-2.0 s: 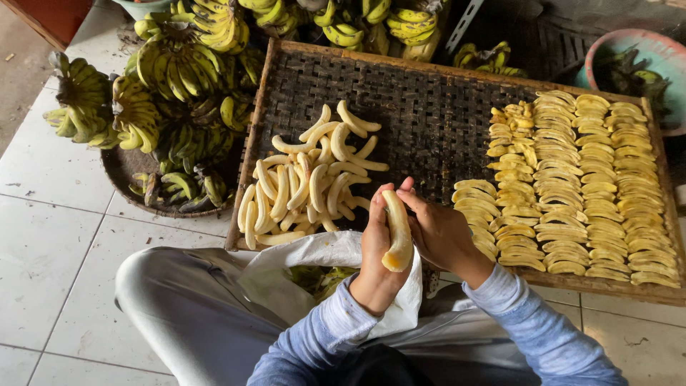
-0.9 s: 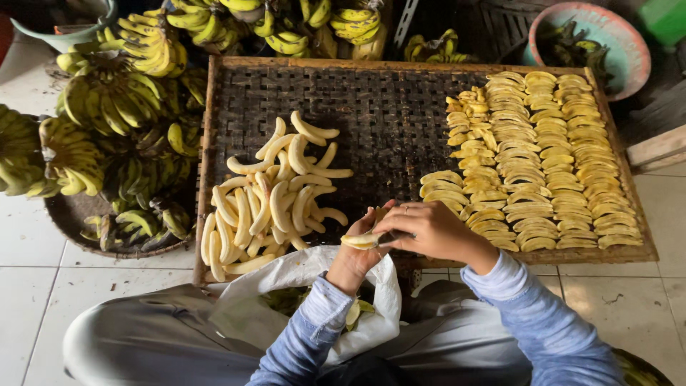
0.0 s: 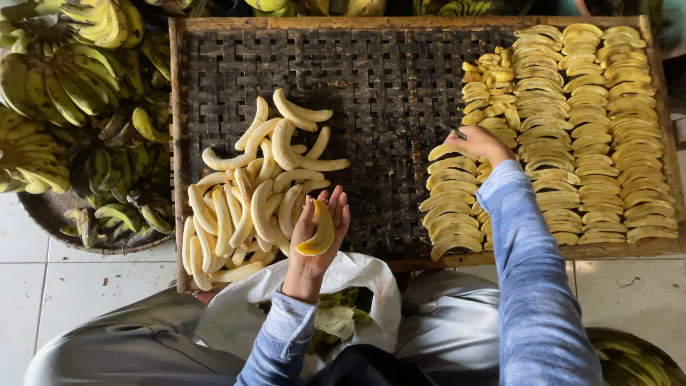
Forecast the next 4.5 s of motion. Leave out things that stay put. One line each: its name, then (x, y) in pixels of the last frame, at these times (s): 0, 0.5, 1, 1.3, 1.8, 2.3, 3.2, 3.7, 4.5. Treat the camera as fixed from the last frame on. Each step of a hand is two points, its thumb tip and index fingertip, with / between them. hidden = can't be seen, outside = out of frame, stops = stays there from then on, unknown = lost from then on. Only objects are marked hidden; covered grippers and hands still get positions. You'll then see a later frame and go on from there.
small knife with teal handle: (459, 133) (408, 151) (374, 157) (426, 107) (448, 101) (330, 118) (363, 175) (430, 152) (387, 147)
peeled banana: (320, 231) (293, 181) (295, 74) (401, 88) (424, 91) outside stops
peeled banana: (324, 165) (324, 165) (324, 165) (324, 165) (324, 165) (318, 136) (325, 152) (337, 143) (333, 129)
banana slice: (448, 150) (441, 124) stops
left hand: (309, 198)/(325, 191) (289, 191)/(299, 180) (320, 164)/(312, 152) (326, 170)/(315, 156) (328, 173)/(323, 158) (265, 163)/(254, 154) (278, 134)/(278, 112) (281, 114)/(271, 98) (300, 108)/(289, 93)
right hand: (435, 141)/(437, 139) (383, 148)/(384, 159) (350, 164)/(346, 162) (409, 117)/(405, 115) (438, 110)/(434, 108) (324, 122)/(322, 113) (336, 150)/(339, 175) (426, 127)/(401, 114) (339, 144)/(327, 142)

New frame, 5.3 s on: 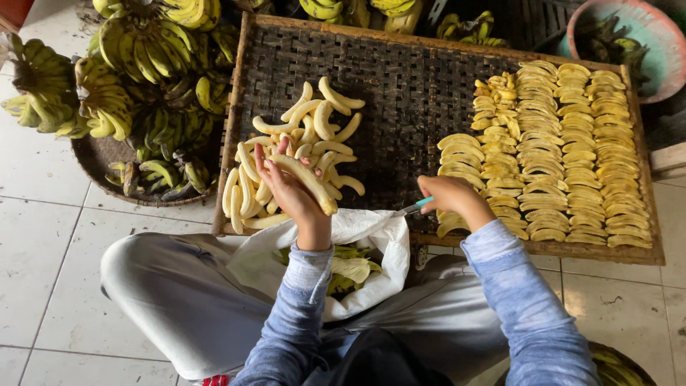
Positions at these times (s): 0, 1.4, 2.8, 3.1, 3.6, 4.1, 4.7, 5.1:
small knife with teal handle: (418, 205) (373, 226) hidden hidden (408, 137) (397, 205) (452, 123) (452, 127)
peeled banana: (307, 181) (325, 180) (374, 204) (379, 204) (377, 193) (377, 202) (356, 202) (349, 200)
left hand: (265, 163)/(255, 144) (280, 162)/(292, 150) (348, 166)/(359, 164) (362, 166)/(368, 165) (360, 153)/(383, 141) (375, 172)/(394, 176) (351, 176)/(358, 170) (340, 179)/(346, 172)
right hand: (421, 211)/(428, 193) (385, 236)/(379, 206) (390, 199)/(377, 169) (392, 189)/(383, 164) (423, 152)/(428, 118) (407, 212)/(393, 196) (444, 131)/(447, 129) (443, 134)/(443, 132)

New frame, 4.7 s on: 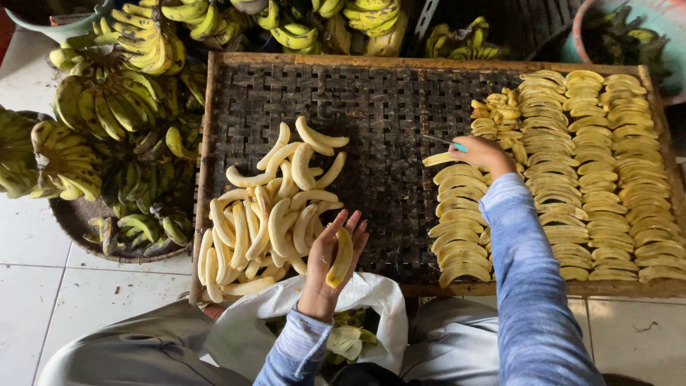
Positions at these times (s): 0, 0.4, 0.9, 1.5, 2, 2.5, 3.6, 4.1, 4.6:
small knife with teal handle: (450, 144) (451, 147) (441, 144) (362, 190) (438, 135) (440, 134) (367, 192) (384, 274) (348, 328)
peeled banana: (343, 256) (335, 256) (340, 258) (362, 207) (437, 147) (441, 156) (448, 153) stops
peeled banana: (332, 170) (332, 170) (332, 170) (332, 170) (332, 170) (332, 170) (349, 200) (295, 296) (271, 309)
left hand: (338, 221)/(347, 210) (327, 224)/(335, 213) (326, 224)/(333, 212) (331, 219)/(324, 214) (318, 220)/(306, 207) (293, 220)/(280, 208) (253, 228)/(248, 216) (280, 253)/(268, 217) (239, 260)/(255, 220)
right hand: (441, 154)/(445, 151) (441, 156)/(442, 153) (431, 147)/(441, 140) (357, 215)/(355, 201) (423, 145)/(423, 142) (431, 152)/(434, 148) (362, 201)/(357, 182) (368, 282)/(358, 275) (363, 337)/(350, 303)

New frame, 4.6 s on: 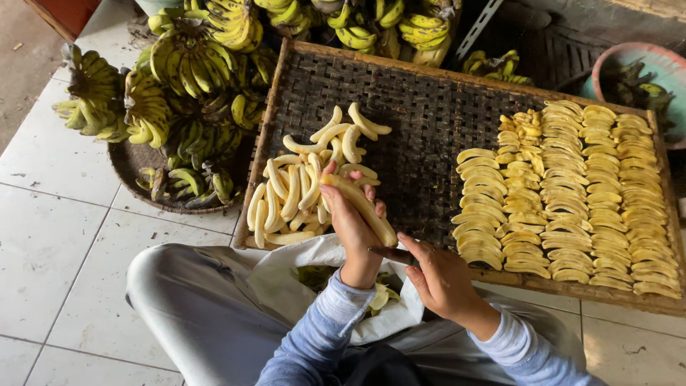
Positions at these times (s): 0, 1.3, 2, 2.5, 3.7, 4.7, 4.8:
small knife with teal handle: (397, 255) hidden hidden (410, 213) (480, 139) (409, 167) (434, 152)
peeled banana: (362, 206) (395, 240) (397, 233) (392, 223) (384, 216) (393, 171) (423, 154)
left hand: (320, 185)/(332, 160) (366, 194)/(376, 192) (385, 195)/(392, 189) (383, 180)/(419, 179) (382, 197)/(387, 196) (366, 183)/(366, 180) (371, 189)/(363, 187)
right hand: (406, 266)/(402, 234) (413, 246)/(404, 213) (410, 217)/(415, 194) (419, 229)/(413, 192) (472, 141)/(470, 141) (401, 180)/(400, 176) (422, 161)/(422, 157)

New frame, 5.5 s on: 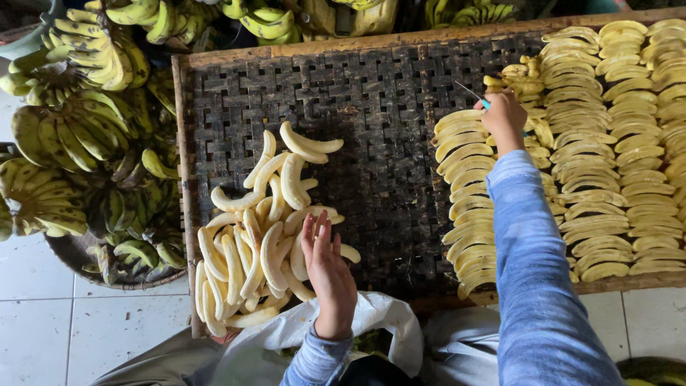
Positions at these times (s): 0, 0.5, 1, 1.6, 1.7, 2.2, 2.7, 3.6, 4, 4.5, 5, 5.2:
small knife with teal handle: (478, 99) (338, 186) (319, 199) (394, 289) (373, 331) outside outside hidden hidden hidden (404, 329) (417, 295)
peeled banana: (310, 214) (310, 214) (307, 219) (327, 324) (300, 368) outside outside outside outside (375, 320) (371, 314) (371, 308)
left hand: (321, 233)/(309, 215) (225, 258)/(214, 240) (215, 267)/(209, 252) (299, 291)/(284, 253) (263, 323)/(260, 279) (213, 375)/(233, 351) outside/(229, 371) (309, 323)/(334, 326) (348, 286)/(378, 288) (364, 255)/(391, 237) (382, 244)/(399, 252) (379, 246)/(395, 251)
right hand: (481, 104)/(474, 100) (332, 200)/(333, 188) (320, 222)/(334, 210) (361, 303)/(376, 304) (368, 350)/(365, 314) outside outside (394, 366)/(367, 341) (398, 327)/(385, 313) (407, 289)/(406, 252) (406, 330)/(395, 317) (409, 306)/(400, 289)

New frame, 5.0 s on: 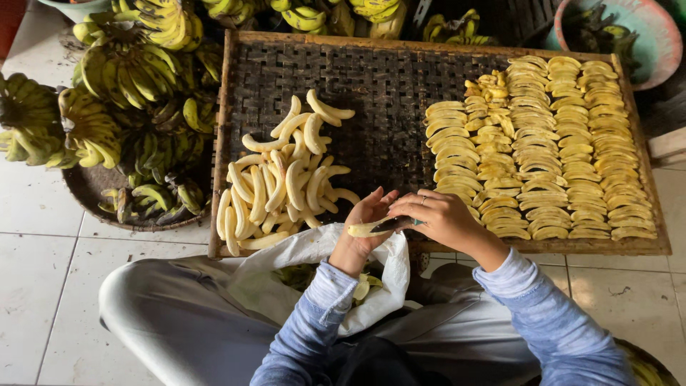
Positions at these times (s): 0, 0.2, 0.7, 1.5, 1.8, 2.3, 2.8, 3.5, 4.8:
small knife with teal handle: (399, 224) (409, 205) (441, 90) (450, 89) (383, 173) (400, 97) (458, 84) (404, 111) (377, 258)
peeled banana: (371, 228) (370, 225) (355, 212) (351, 206) (353, 167) (382, 104) (445, 94) stops
peeled banana: (320, 110) (320, 110) (320, 110) (320, 110) (320, 110) (320, 110) (325, 109) (365, 87) (317, 235)
banana slice: hidden (376, 216) (432, 100) (443, 102) stops
left hand: (380, 188)/(394, 192) (378, 189)/(390, 193) (358, 188)/(359, 180) (345, 182)/(347, 177) (330, 153)/(331, 146) (359, 103)/(347, 93) (340, 135)/(335, 120) (333, 93)/(323, 72) (256, 182)/(272, 171)
right hand: (400, 227)/(393, 213) (402, 215)/(396, 200) (431, 97)/(433, 97) (443, 85)/(443, 85) (366, 167)/(358, 174) (386, 110)/(387, 107) (448, 86)/(447, 87) (392, 99)/(378, 106) (384, 265)/(373, 233)

